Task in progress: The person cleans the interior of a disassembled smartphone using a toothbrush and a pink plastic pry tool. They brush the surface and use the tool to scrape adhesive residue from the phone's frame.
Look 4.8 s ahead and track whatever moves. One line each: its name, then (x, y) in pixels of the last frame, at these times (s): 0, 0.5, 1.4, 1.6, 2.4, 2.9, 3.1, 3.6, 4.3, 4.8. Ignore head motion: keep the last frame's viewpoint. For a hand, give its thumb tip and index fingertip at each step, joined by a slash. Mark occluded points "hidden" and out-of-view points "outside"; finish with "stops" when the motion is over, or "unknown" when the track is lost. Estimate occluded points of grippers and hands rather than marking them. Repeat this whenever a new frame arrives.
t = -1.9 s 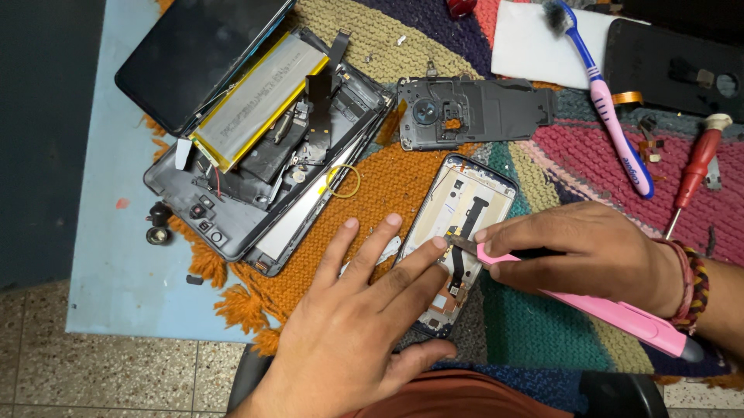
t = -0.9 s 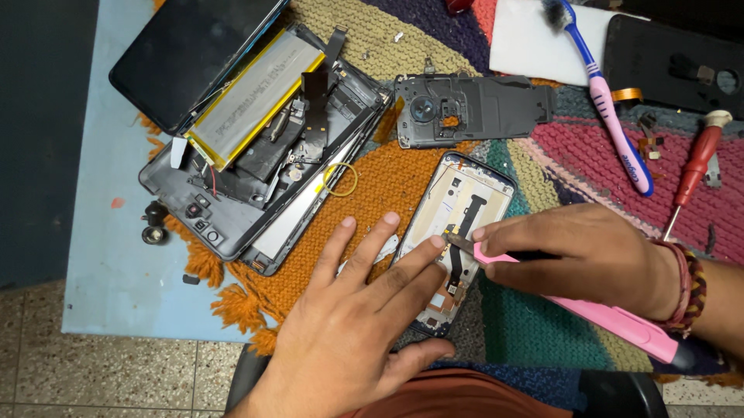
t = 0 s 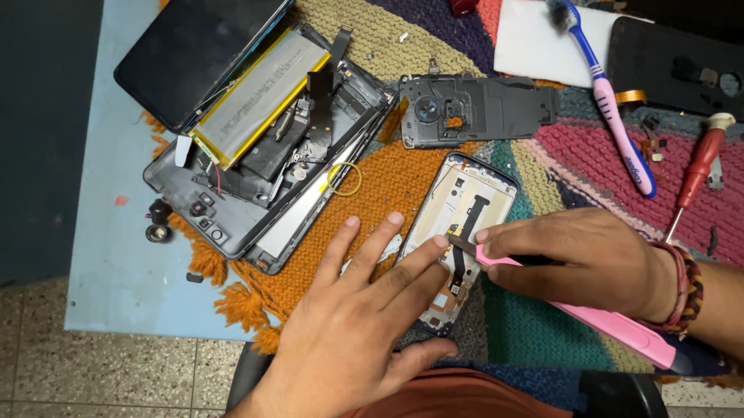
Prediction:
pink utility knife: (575, 305) (574, 305) (572, 305) (565, 304) (555, 313) (563, 309) (560, 309) (550, 307) (563, 311) (559, 311)
right hand: (509, 281)/(496, 268) (510, 283)/(496, 268) (501, 280)/(492, 261) (499, 279)/(492, 263) (494, 283)/(492, 267) (496, 278)/(489, 264) (495, 279)/(490, 260) (492, 278)/(486, 258) (499, 280)/(494, 255) (501, 280)/(492, 267)

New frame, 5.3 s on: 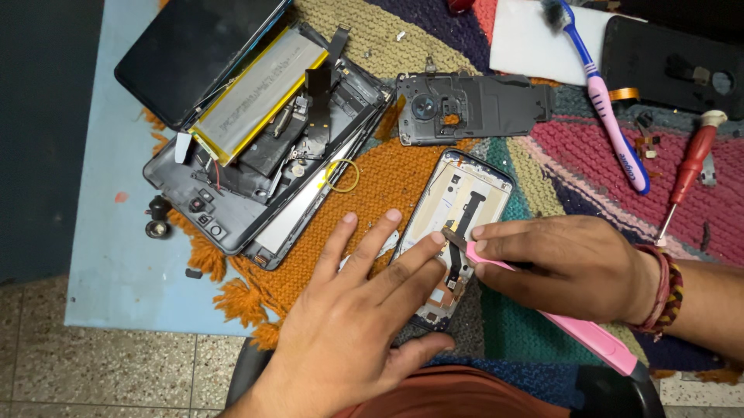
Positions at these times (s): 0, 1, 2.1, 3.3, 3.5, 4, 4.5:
pink utility knife: (549, 305) (557, 302) (606, 263) (701, 171) (625, 74) (529, 124) (529, 124)
blue and pink toothbrush: (599, 94) (599, 94) (599, 94) (599, 94) (599, 94) (603, 90) (598, 139)
right hand: (492, 278)/(484, 265) (500, 277)/(485, 264) (500, 238)/(513, 232) (646, 128)/(584, 168) (583, 119)/(578, 126) (590, 121)/(611, 97) (593, 155)/(580, 107)

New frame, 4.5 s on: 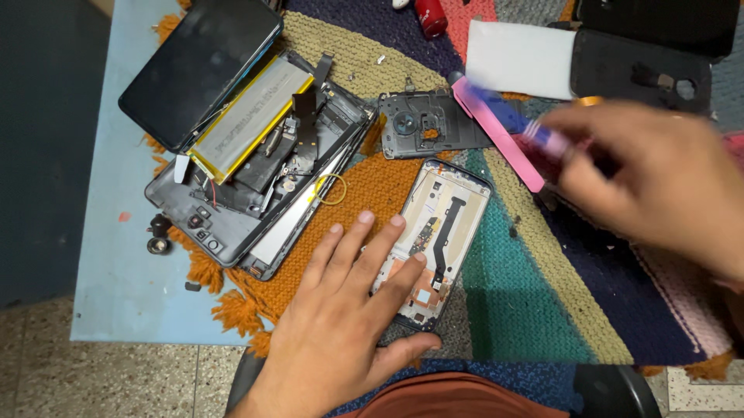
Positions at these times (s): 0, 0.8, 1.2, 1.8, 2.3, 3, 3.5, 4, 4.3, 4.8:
blue and pink toothbrush: (564, 147) (532, 233) (534, 222) (531, 208) (527, 205) (530, 201) (528, 224) (518, 214) (518, 234) (523, 211)
left hand: (432, 345)/(417, 262) (432, 344)/(415, 261) (432, 343)/(415, 257) (431, 342)/(414, 259) (434, 341)/(418, 261) (435, 339)/(414, 249) (435, 338)/(413, 245) (433, 340)/(416, 252) (435, 339)/(417, 249) (437, 338)/(416, 245)
right hand: (561, 162)/(546, 120) (532, 255)/(498, 234) (538, 246)/(502, 223) (540, 239)/(505, 217) (531, 225)/(498, 205) (535, 230)/(503, 212) (544, 237)/(504, 216) (527, 238)/(486, 214) (522, 255)/(483, 233) (530, 240)/(488, 219)

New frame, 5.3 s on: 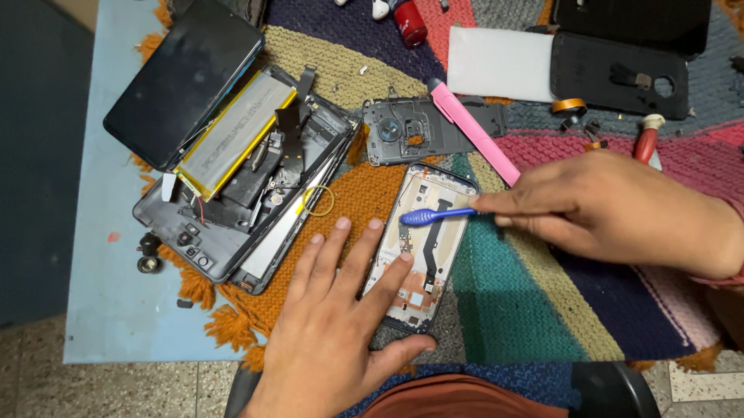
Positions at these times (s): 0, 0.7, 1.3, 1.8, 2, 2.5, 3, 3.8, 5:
blue and pink toothbrush: (509, 209) (507, 213) (509, 214) (511, 214) (510, 233) (513, 219) (509, 220) (458, 249) (466, 243)
small circuit board: (404, 238) (403, 239) (405, 237) (402, 232) (404, 231) (402, 232) (399, 227) (399, 229) (416, 218)
right hand: (513, 241)/(475, 220) (518, 235)/(479, 216) (517, 243)/(474, 222) (510, 246)/(477, 230) (515, 248)/(486, 232) (515, 243)/(482, 225) (513, 243)/(479, 218) (466, 259)/(431, 239) (451, 250)/(430, 221)

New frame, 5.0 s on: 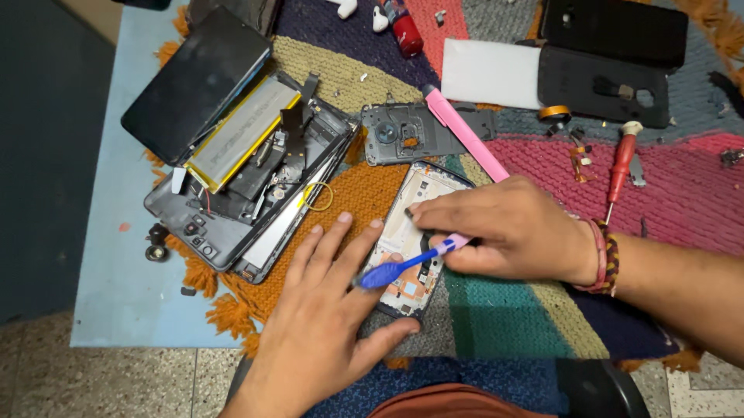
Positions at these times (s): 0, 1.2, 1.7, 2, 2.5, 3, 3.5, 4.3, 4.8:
blue and pink toothbrush: (459, 240) (506, 217) (516, 239) (499, 233) (504, 226) (504, 215) (500, 217) (505, 220) (521, 176)
small circuit board: (413, 217) (417, 234) (416, 233) (406, 233) (409, 230) (409, 228) (405, 228) (406, 229) (411, 227)
left hand: (413, 329)/(399, 267) (417, 318)/(412, 251) (422, 319)/(413, 246) (425, 320)/(411, 245) (423, 311)/(405, 246) stops
right hand: (445, 247)/(425, 219) (511, 247)/(476, 212) (517, 267)/(478, 231) (499, 256)/(462, 226) (509, 257)/(469, 230) (511, 253)/(476, 229) (509, 253)/(473, 224) (511, 258)/(471, 229) (522, 200)/(504, 166)

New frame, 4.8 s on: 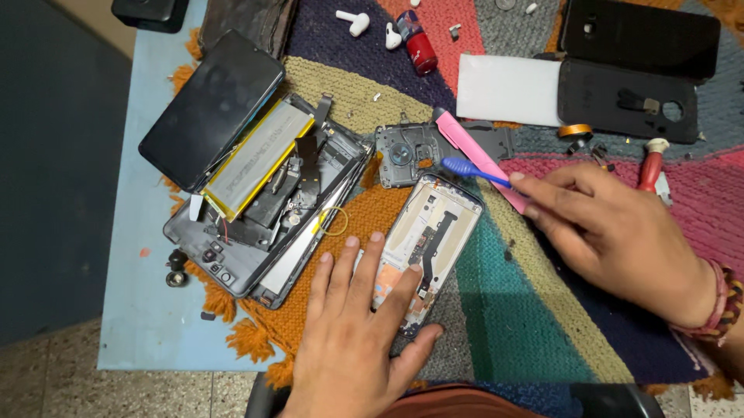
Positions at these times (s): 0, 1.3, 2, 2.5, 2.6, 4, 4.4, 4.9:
pink utility knife: (485, 164) (542, 135) (536, 108) (575, 108) (548, 116) (487, 198) (565, 210) (560, 253)
blue and pink toothbrush: (537, 193) (542, 176) stops
right hand: (537, 217)/(519, 182) (541, 206)/(535, 184) (509, 153)/(533, 143) (498, 150)/(545, 151) (484, 176)/(531, 175) (503, 216)/(486, 263) (489, 265)/(483, 257) (474, 273)/(477, 257)

